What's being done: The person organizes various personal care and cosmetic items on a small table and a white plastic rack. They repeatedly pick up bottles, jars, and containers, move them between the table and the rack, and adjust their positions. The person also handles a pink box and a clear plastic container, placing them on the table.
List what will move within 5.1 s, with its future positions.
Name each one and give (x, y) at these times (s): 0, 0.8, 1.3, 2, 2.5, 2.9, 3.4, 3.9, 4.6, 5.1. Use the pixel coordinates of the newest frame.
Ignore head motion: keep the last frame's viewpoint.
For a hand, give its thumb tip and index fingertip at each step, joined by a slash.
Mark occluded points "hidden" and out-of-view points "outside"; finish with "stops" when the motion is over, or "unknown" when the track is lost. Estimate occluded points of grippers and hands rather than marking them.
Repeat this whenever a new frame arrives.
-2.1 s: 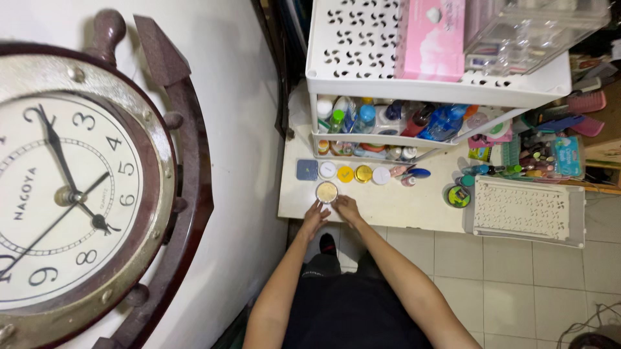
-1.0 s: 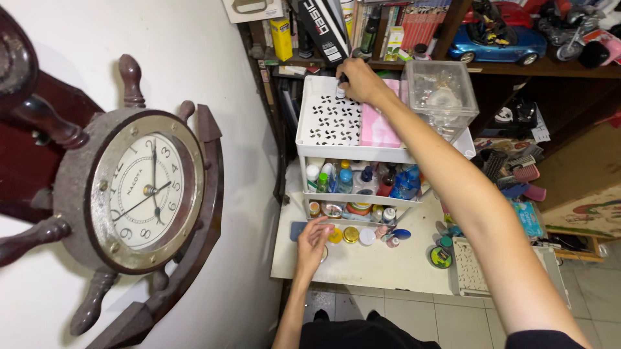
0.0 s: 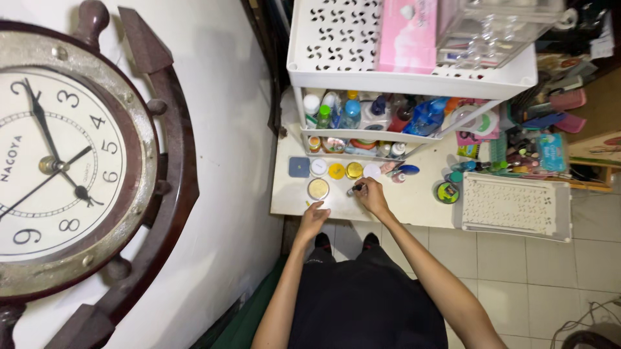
small white bottle with black cap: (354, 190) (341, 176) stops
pink box: (408, 34) (408, 34) (408, 34) outside outside outside (442, 219) (503, 173) (487, 149) (481, 148)
left hand: (330, 211)/(325, 202) (326, 208)/(320, 197) (412, 191)/(415, 167) outside/(411, 18) outside (409, 10)/outside (444, 216)/(456, 198) (454, 188)/(451, 174) (516, 151)/(500, 143) (505, 157)/(486, 146)
right hand: (356, 191)/(356, 184) (342, 195)/(343, 179) (423, 186)/(426, 170) (497, 178)/(506, 159) (488, 180)/(495, 160) (505, 186)/(521, 163) (499, 218)/(503, 193) (538, 190)/(568, 180) (518, 173)/(523, 168) (516, 157)/(518, 147)

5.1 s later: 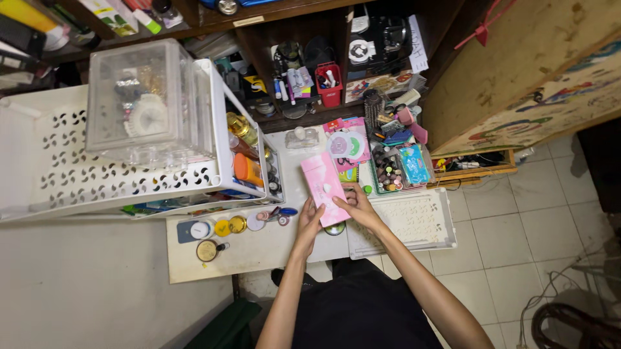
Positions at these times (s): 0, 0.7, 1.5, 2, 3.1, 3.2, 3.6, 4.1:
pink box: (326, 189) (344, 219) (357, 293) (385, 343) (424, 343) (432, 335) (526, 344) outside
white perforated tray: (405, 222) (405, 222) (416, 254) (441, 273) (474, 296) (488, 296) outside outside
left hand: (323, 205)/(315, 194) (340, 241)/(331, 219) (368, 321)/(344, 300) outside outside outside/(423, 346) outside/(511, 344) outside
right hand: (335, 200)/(340, 186) (400, 247)/(399, 256) (418, 279)/(412, 271) (457, 297)/(453, 284) (486, 320)/(483, 302) (499, 325)/(497, 307) outside outside

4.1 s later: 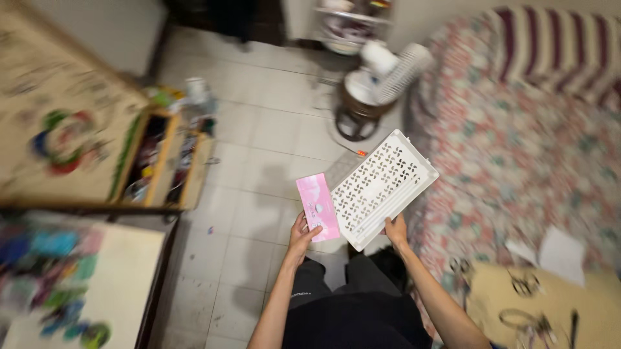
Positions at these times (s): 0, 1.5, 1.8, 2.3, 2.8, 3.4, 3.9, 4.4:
pink box: (318, 207) (405, 183) (303, 203) (165, 340) outside outside (113, 269) (82, 304)
white perforated tray: (382, 189) (465, 216) (465, 216) hidden hidden hidden hidden hidden
left hand: (321, 228)/(309, 210) (382, 199)/(373, 179) (286, 231)/(265, 215) outside outside outside (105, 343)/(116, 333) outside
right hand: (387, 219)/(391, 213) (411, 178)/(416, 161) (313, 183)/(313, 166) (195, 288)/(192, 276) outside outside/(99, 345) (157, 266)/(166, 247) (140, 274)/(130, 257)

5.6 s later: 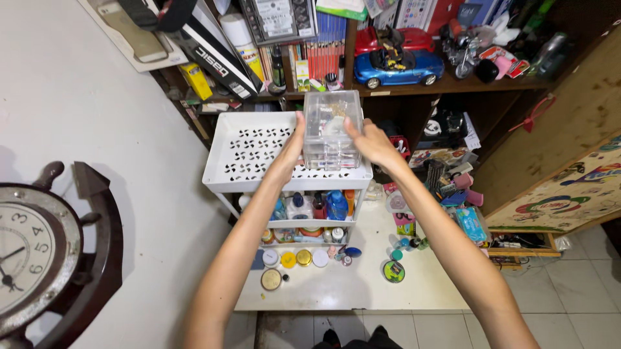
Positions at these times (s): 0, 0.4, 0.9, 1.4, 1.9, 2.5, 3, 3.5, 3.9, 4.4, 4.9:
clear plastic drawer container: (332, 129) (327, 121) (408, 83) (483, 225) (450, 303) (441, 294) (450, 287) stops
left hand: (299, 115)/(305, 118) (309, 103)/(322, 115) (384, 83)/(384, 76) (476, 235)/(447, 203) (446, 306)/(430, 285) (441, 298)/(424, 285) (448, 301)/(433, 275) (440, 299)/(432, 285) (385, 284)/(382, 275) (353, 263)/(350, 237) (293, 260)/(295, 248)
right hand: (346, 117)/(357, 127) (344, 112)/(351, 112) (455, 76)/(448, 71) (529, 244)/(529, 234) (480, 311)/(474, 315) (467, 300)/(467, 306) (473, 298)/(465, 304) (466, 303)/(479, 301) (446, 290)/(455, 276) (352, 249)/(341, 245) (323, 207)/(335, 190)

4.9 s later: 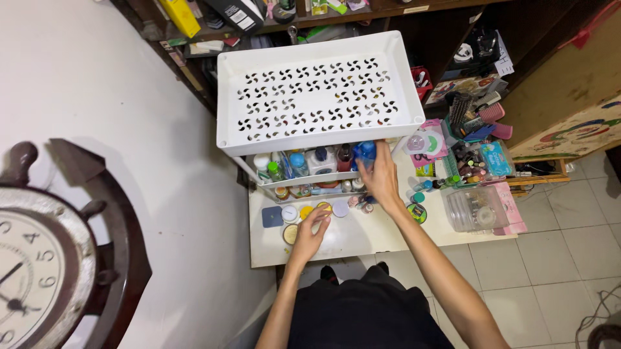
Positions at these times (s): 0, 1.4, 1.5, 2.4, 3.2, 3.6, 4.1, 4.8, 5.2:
blue pump bottle: (365, 155) (354, 234) (354, 241) (383, 250) (481, 233) (465, 198) (471, 183) (383, 138) (389, 128)
left hand: (329, 219)/(328, 205) (363, 264)/(359, 239) (361, 270)/(357, 245) (384, 273)/(382, 248) (452, 257)/(444, 228) (428, 234)/(420, 223) (417, 212)/(413, 204) (398, 192)/(393, 184) (398, 194)/(393, 185)
right hand: (360, 158)/(374, 136) (366, 214)/(369, 198) (366, 222)/(367, 207) (487, 247)/(486, 244) (495, 228)/(495, 222) (474, 193)/(475, 189) (486, 172)/(481, 166) (390, 134)/(386, 130) (398, 126)/(388, 120)

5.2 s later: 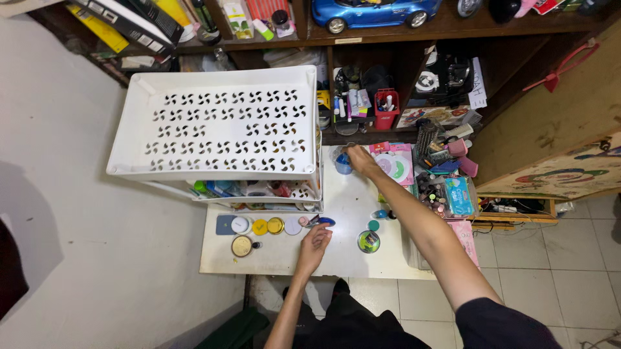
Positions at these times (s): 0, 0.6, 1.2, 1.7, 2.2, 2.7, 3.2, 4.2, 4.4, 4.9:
red bottle with black cap: (281, 189) (281, 189) (286, 186) (287, 196) (285, 202) (350, 221) (373, 180) (361, 170) stops
left hand: (330, 237)/(329, 226) (286, 233)/(284, 219) (255, 244)/(255, 232) (271, 220)/(262, 197) (273, 214)/(266, 194) (322, 262)/(312, 237) (348, 241)/(345, 231) (331, 229)/(328, 221) (295, 227)/(293, 219) (239, 232)/(237, 225)
right hand: (353, 162)/(344, 154) (320, 201)/(322, 198) (268, 192)/(273, 174) (272, 202)/(277, 193) (265, 218)/(269, 200) (351, 224)/(356, 217) (372, 183)/(373, 175) (368, 183)/(369, 176) (344, 216)/(340, 214) (243, 207)/(240, 186)

